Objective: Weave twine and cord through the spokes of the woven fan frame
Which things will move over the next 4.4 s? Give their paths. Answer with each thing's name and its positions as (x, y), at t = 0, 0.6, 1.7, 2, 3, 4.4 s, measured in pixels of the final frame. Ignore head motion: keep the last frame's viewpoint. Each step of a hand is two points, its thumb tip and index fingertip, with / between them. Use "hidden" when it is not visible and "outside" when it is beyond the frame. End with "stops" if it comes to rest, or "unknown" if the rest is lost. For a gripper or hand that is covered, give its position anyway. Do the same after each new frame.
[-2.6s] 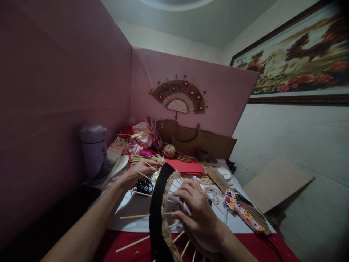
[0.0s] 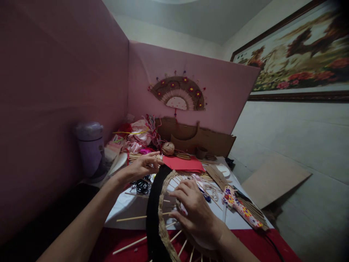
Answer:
woven fan frame with wooden spokes and black band: (161, 221) (161, 221) (160, 221) (160, 220) (165, 214) (168, 215)
black cord: (142, 186) (142, 187) (143, 187) (143, 185) (143, 178) (143, 183)
left hand: (161, 170)/(157, 175) (159, 170)/(158, 174) (161, 164)/(157, 168) (163, 162)/(161, 165) (149, 152)/(144, 158) (154, 171)/(153, 173)
right hand: (172, 211)/(169, 197) (172, 212)/(169, 198) (171, 215)/(168, 199) (171, 214)/(168, 198) (175, 206)/(175, 191) (177, 203)/(176, 188)

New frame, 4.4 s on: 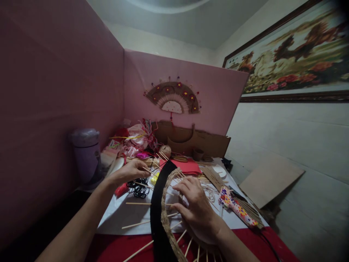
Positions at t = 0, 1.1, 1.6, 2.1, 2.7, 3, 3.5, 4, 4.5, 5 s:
woven fan frame with wooden spokes and black band: (165, 218) (165, 217) (165, 216) (166, 215) (169, 212) (171, 208) (171, 207) stops
left hand: (151, 175)/(149, 176) (153, 181)/(155, 182) (146, 177)/(150, 177) unknown
right hand: (173, 206)/(172, 191) (174, 205)/(173, 191) (175, 202)/(174, 189) (175, 202)/(175, 188) (178, 196)/(179, 183) (180, 190)/(182, 180) (180, 190)/(182, 180) (180, 190)/(183, 180) stops

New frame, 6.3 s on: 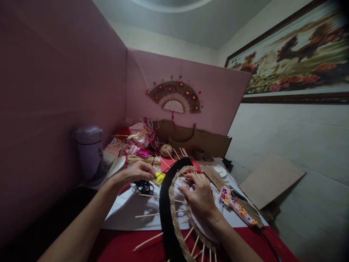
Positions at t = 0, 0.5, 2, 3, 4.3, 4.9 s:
left hand: (154, 180)/(156, 178) (154, 182)/(156, 182) (154, 184)/(155, 184) (154, 185)/(154, 185) (156, 185)/(155, 184) (157, 171)/(156, 179)

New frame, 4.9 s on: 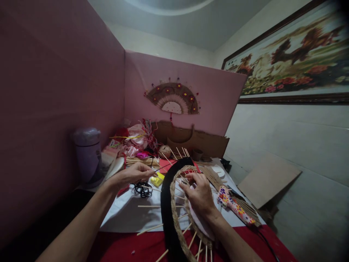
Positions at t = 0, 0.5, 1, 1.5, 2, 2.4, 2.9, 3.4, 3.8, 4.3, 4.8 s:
woven fan frame with wooden spokes and black band: (173, 199) (174, 198) (175, 199) (175, 199) (175, 198) (176, 196) stops
left hand: (155, 172)/(155, 180) (159, 182)/(162, 186) (160, 180)/(163, 182) (156, 175)/(159, 175) (155, 171)/(152, 178) (156, 178)/(156, 182) (155, 180)/(156, 183) (154, 176)/(153, 179) (157, 185)/(156, 187) (160, 190)/(158, 192) (162, 189)/(157, 194)
right hand: (182, 183)/(186, 179) (183, 180)/(188, 175) (184, 181)/(189, 175) (184, 181)/(189, 177) (184, 181)/(189, 178) (186, 179)/(191, 177) stops

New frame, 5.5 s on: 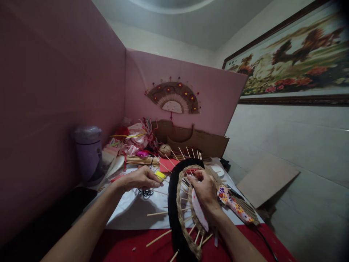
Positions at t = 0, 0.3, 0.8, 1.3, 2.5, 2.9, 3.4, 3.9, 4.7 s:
woven fan frame with wooden spokes and black band: (179, 189) (179, 189) (178, 192) (178, 192) (184, 180) (184, 179) (188, 176) (192, 173) (196, 170)
left hand: (161, 187)/(159, 190) (163, 188)/(158, 192) (162, 189)/(160, 192) (162, 189)/(161, 191) (164, 182)/(164, 184) (164, 185)/(168, 186) (165, 184)/(163, 190) (164, 187)/(164, 188) (166, 177)/(162, 179)
right hand: (189, 175)/(195, 175) (189, 176)/(194, 176) (188, 179)/(192, 181) (184, 188)/(183, 182) (190, 175)/(192, 174) (192, 174)/(193, 175) (193, 174)/(196, 173) (196, 174)/(198, 172) (201, 172)/(203, 170)

